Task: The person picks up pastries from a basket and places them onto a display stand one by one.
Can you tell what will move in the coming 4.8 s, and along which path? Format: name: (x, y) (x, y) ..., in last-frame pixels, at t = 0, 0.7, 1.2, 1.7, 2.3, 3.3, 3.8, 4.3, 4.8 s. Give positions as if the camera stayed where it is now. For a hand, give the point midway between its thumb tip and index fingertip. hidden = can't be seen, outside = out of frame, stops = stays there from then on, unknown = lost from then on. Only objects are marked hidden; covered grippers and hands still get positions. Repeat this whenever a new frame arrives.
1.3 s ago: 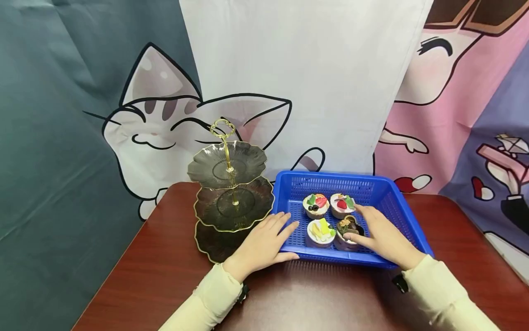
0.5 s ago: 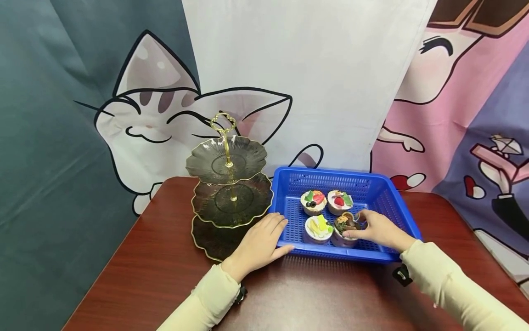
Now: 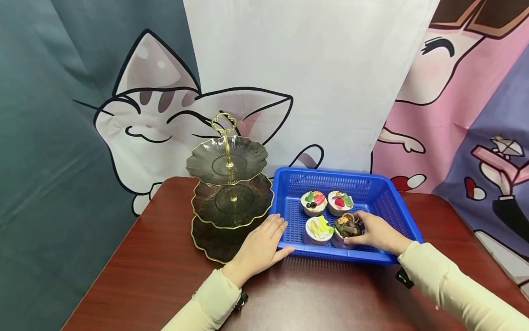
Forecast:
chocolate-topped pink layered cake: (347, 230) (350, 229) (356, 222) (350, 203) (323, 170) (292, 137) (272, 133) (259, 134) (247, 135)
right hand: (348, 231) (351, 230) (358, 222) (353, 203) (328, 168) (296, 132) (273, 127) (256, 131) (244, 131)

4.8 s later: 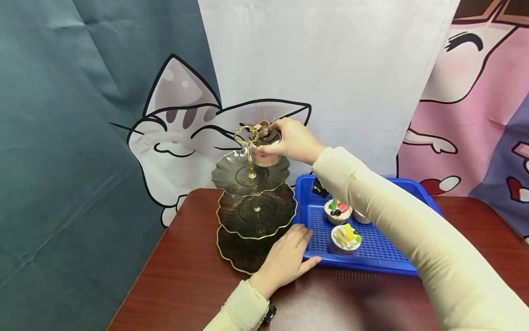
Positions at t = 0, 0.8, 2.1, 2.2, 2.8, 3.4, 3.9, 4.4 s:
right hand: (263, 141) (255, 143) (265, 133) (269, 132) (289, 136) (317, 150) (335, 173) (345, 191)

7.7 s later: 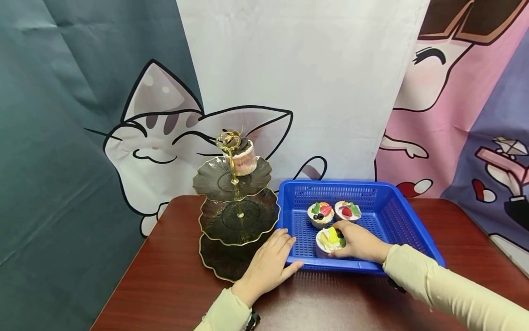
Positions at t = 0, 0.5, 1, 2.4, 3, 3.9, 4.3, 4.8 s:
layered cream cake with yellow fruit: (330, 243) (331, 240) (335, 238) (326, 209) (315, 194) (298, 165) (280, 160) (257, 166)
right hand: (331, 242) (332, 239) (336, 234) (330, 204) (319, 186) (300, 158) (282, 156) (259, 164)

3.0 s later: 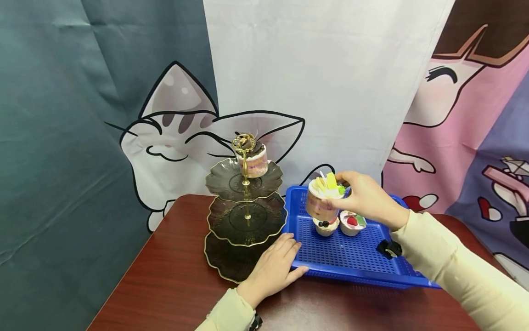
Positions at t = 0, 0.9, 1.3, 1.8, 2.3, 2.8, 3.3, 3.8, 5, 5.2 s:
layered cream cake with yellow fruit: (325, 200) (310, 171) (293, 164) (270, 169) (264, 172) (261, 173) stops
right hand: (329, 192) (313, 164) (295, 161) (273, 167) (265, 169) (261, 170) (259, 171) (259, 172) (277, 168) (281, 170)

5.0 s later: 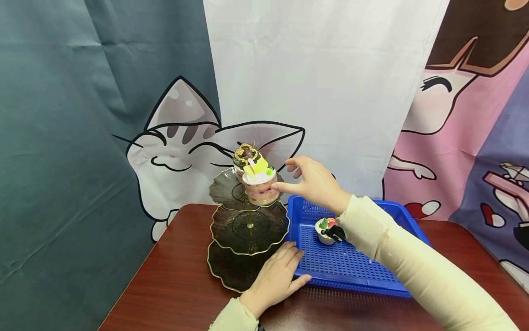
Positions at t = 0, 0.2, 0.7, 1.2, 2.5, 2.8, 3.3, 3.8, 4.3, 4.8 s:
right hand: (278, 175) (282, 177) (296, 183) (308, 195) (325, 221) (325, 225) stops

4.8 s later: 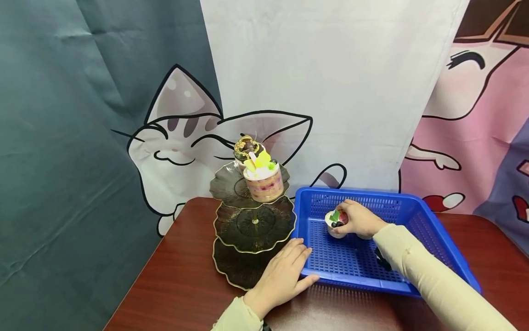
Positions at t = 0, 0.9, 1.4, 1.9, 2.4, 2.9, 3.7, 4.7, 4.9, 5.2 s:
fruit tart with blueberries, red fruit and leaf: (338, 223) (337, 215) (334, 212) (327, 208) (319, 206) (312, 206) (292, 210) (255, 223) (252, 224) (248, 224)
right hand: (335, 223) (335, 214) (330, 211) (324, 209) (315, 207) (308, 206) (287, 211) (251, 217) (246, 219) (245, 225)

